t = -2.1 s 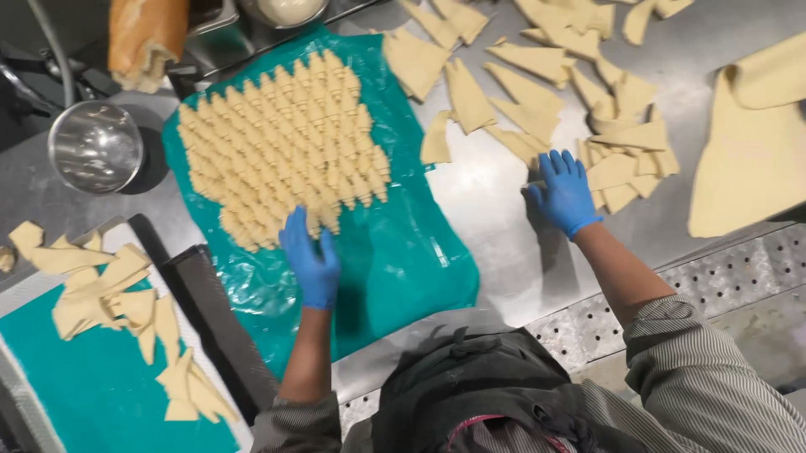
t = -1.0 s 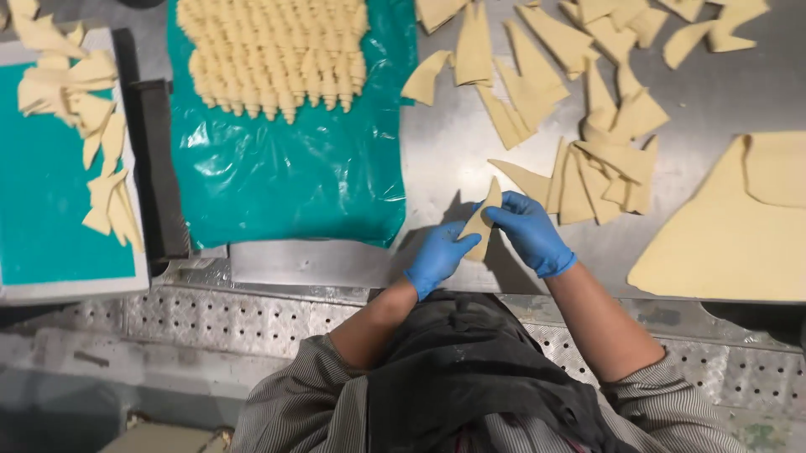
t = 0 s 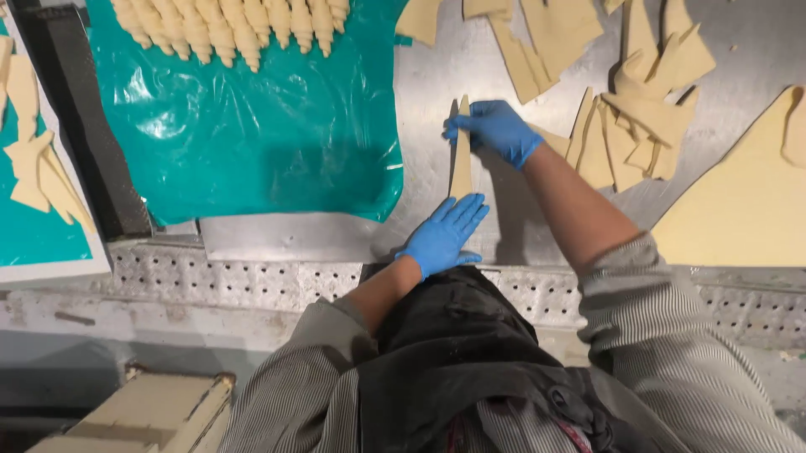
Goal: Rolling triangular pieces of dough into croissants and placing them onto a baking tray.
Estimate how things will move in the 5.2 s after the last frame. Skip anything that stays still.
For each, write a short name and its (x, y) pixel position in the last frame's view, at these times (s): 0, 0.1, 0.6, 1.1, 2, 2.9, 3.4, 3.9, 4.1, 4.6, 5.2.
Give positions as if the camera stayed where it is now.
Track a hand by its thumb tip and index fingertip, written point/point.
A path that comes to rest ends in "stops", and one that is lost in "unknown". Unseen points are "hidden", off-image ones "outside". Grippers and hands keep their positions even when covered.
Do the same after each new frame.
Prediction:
dough triangle / croissant: (461, 170) (464, 169) (460, 186) (458, 175) (452, 155) (509, 308) (503, 310) (494, 296) (478, 288) (393, 232) (313, 17)
left hand: (478, 256)/(484, 202) (481, 261)/(490, 204) (445, 227)/(447, 210) (446, 233)/(454, 198) (422, 208)/(407, 172) (425, 247)/(440, 224) (438, 241)/(450, 224) (434, 231)/(443, 215) (431, 229)/(440, 213) (397, 196)/(401, 181) (324, 56)/(326, 3)
right hand: (454, 118)/(450, 122) (457, 105)/(457, 105) (462, 227)/(463, 211) (451, 238)/(458, 204) (447, 178)/(444, 151) (508, 256)/(485, 214) (496, 262)/(476, 223) (494, 246)/(479, 206) (480, 243)/(461, 209) (429, 210)/(404, 185) (350, 50)/(362, 30)

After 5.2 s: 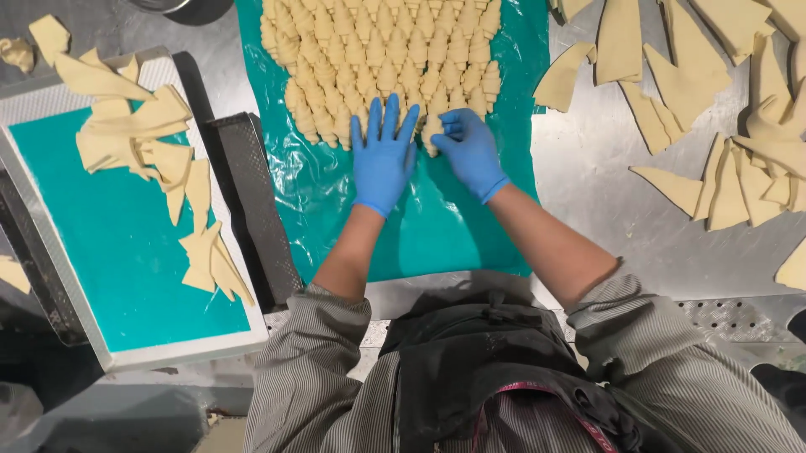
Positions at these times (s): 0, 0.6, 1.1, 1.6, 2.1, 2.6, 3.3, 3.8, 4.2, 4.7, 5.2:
dough triangle / croissant: (432, 133) (437, 174) stops
dough triangle / croissant: (674, 187) (674, 187) (623, 194) (606, 241) (580, 272) (554, 241) (540, 240) (537, 224) (541, 225) (527, 251) (600, 298)
left hand: (410, 144)/(416, 106) (427, 176)/(414, 134) (523, 245)/(524, 216) (579, 275)/(573, 241) (530, 288)/(508, 258) (559, 318)/(567, 276) (523, 283)/(526, 271) (526, 287)/(526, 253) (520, 267)/(507, 232) (510, 262)/(481, 232) (556, 284)/(558, 266)
right hand: (433, 138)/(442, 121) (610, 159)/(613, 149) (629, 204)/(632, 197) (606, 238)/(592, 227) (572, 265)/(556, 259) (552, 199)/(536, 201) (545, 282)/(546, 269) (534, 287)/(536, 256) (527, 283)/(528, 252) (525, 247)/(513, 230) (612, 289)/(584, 259)

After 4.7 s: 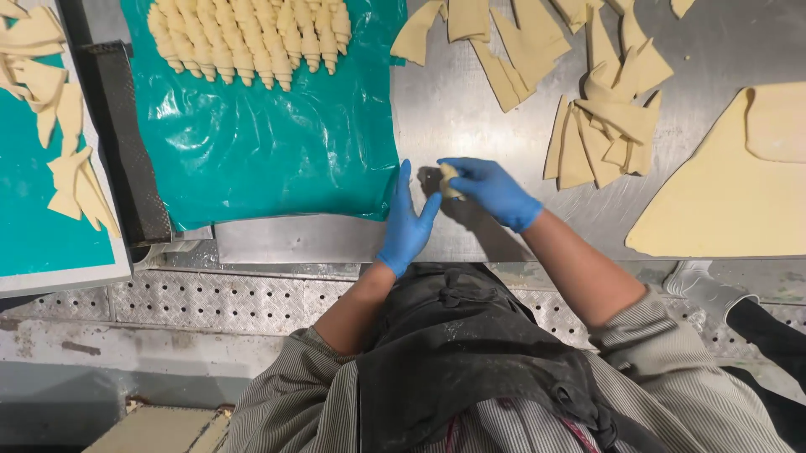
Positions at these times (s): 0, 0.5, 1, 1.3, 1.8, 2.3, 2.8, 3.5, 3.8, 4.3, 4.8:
dough triangle / croissant: (450, 181) (489, 201) (503, 224) (508, 222) (498, 219) (495, 215) (451, 192) (388, 79) (364, 76) (323, 72) (323, 72)
dough triangle / croissant: (521, 55) (521, 55) (521, 55) (521, 55) (521, 55) (521, 55) (521, 55) (521, 55) (521, 55) (605, 46) (553, 70)
left hand: (436, 197)/(409, 165) (462, 198)/(468, 184) (451, 228)/(465, 211) (447, 222)/(464, 200) (459, 218)/(470, 200) (459, 214)/(465, 203) (429, 185)/(413, 153) (367, 79)/(373, 30) (398, 103)/(396, 52) (428, 155)/(413, 116) (463, 173)/(456, 149)
right hand: (450, 181)/(442, 166) (514, 202)/(493, 176) (518, 236)/(497, 200) (520, 234)/(501, 202) (512, 233)/(493, 201) (510, 223)/(489, 196) (465, 194)/(447, 176) (382, 71)/(393, 59) (465, 82)/(468, 71) (601, 83)/(621, 53) (560, 79)/(554, 75)

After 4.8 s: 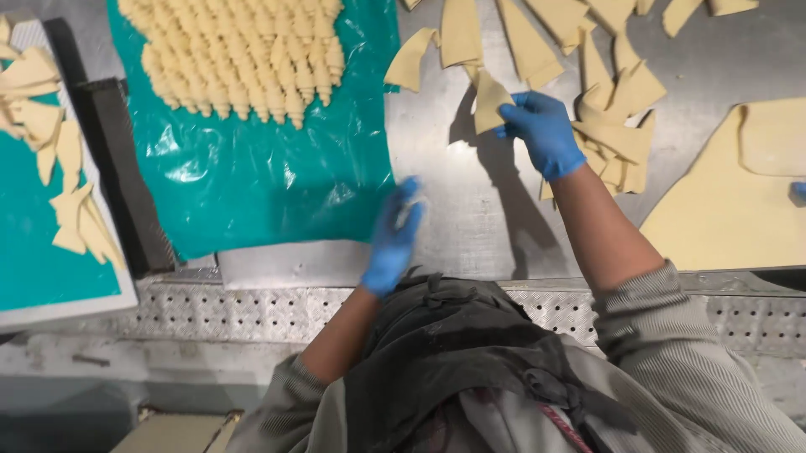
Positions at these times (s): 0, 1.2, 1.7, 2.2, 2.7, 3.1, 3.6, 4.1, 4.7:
dough triangle / croissant: (491, 103) (436, 210) (433, 198) (437, 208) (439, 203) (435, 210) (410, 233) (412, 277) (422, 306)
left hand: (420, 206)/(414, 184) (468, 278)/(473, 238) (456, 275)/(457, 234) (440, 264)/(443, 242) (441, 261)/(446, 232) (427, 243)/(416, 211) (416, 234)/(397, 207) (407, 260)/(416, 246) (399, 277)/(407, 261)
right hand: (504, 108)/(500, 104) (440, 197)/(436, 198) (449, 169)/(449, 159) (456, 264)/(450, 244) (453, 265)/(449, 236) (442, 270)/(437, 238) (430, 224)/(420, 209) (456, 255)/(437, 236) (457, 284)/(431, 245)

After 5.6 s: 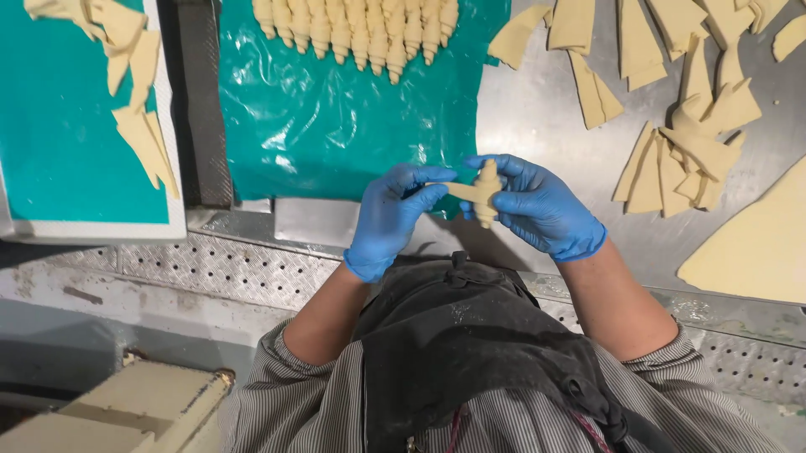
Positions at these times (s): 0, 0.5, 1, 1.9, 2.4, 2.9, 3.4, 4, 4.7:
dough triangle / croissant: (484, 194) (428, 161) (418, 58) (374, 44) stops
dough triangle / croissant: (594, 94) (594, 94) (594, 94) (594, 94) (594, 94) (594, 94) (582, 68) (612, 112) (591, 131)
left hand: (441, 190)/(448, 174) (403, 141)/(412, 133) (377, 41)/(381, 40) (450, 154)/(454, 138) (593, 151)/(614, 159) (512, 121)/(510, 108) (529, 88)/(525, 91) (515, 141)/(520, 135) (508, 172)/(515, 160)
right hand: (492, 198)/(472, 168) (433, 153)/(424, 131) (419, 40)/(416, 29) (408, 161)/(406, 118) (572, 164)/(602, 116) (649, 239)/(644, 242) (630, 238)/(627, 237) (557, 147)/(561, 136) (564, 128)/(533, 151)

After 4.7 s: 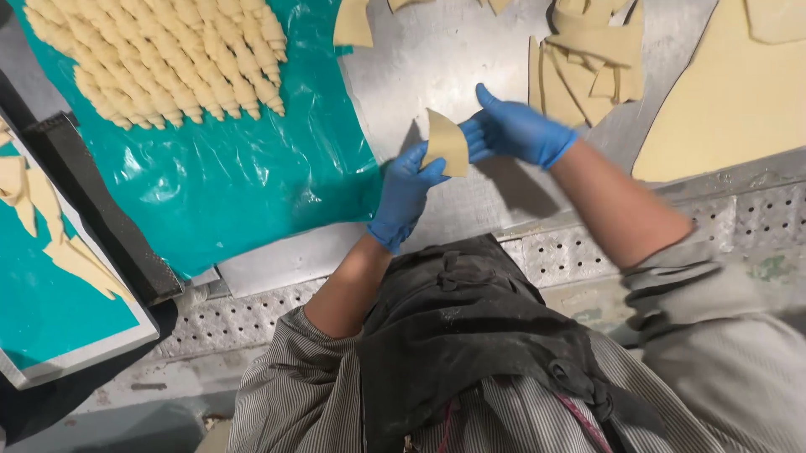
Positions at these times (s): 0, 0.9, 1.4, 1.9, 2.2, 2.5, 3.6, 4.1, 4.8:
dough triangle / croissant: (446, 145) (425, 123) (436, 134) (445, 147) (438, 144) (435, 134) (447, 321) (441, 366) (400, 372)
left hand: (441, 165)/(446, 148) (470, 228)/(468, 184) (448, 207)/(447, 186) (445, 228)/(449, 196) (448, 221)/(447, 188) (448, 197)/(436, 162) (425, 252)/(435, 239) (429, 268)/(435, 253) (401, 263)/(403, 245)
right hand: (481, 94)/(465, 127) (432, 81)/(426, 85) (462, 185)/(460, 170) (459, 226)/(454, 195) (455, 218)/(451, 183) (454, 201)/(449, 168) (495, 233)/(470, 204) (486, 263)/(458, 236) (459, 254)/(431, 229)

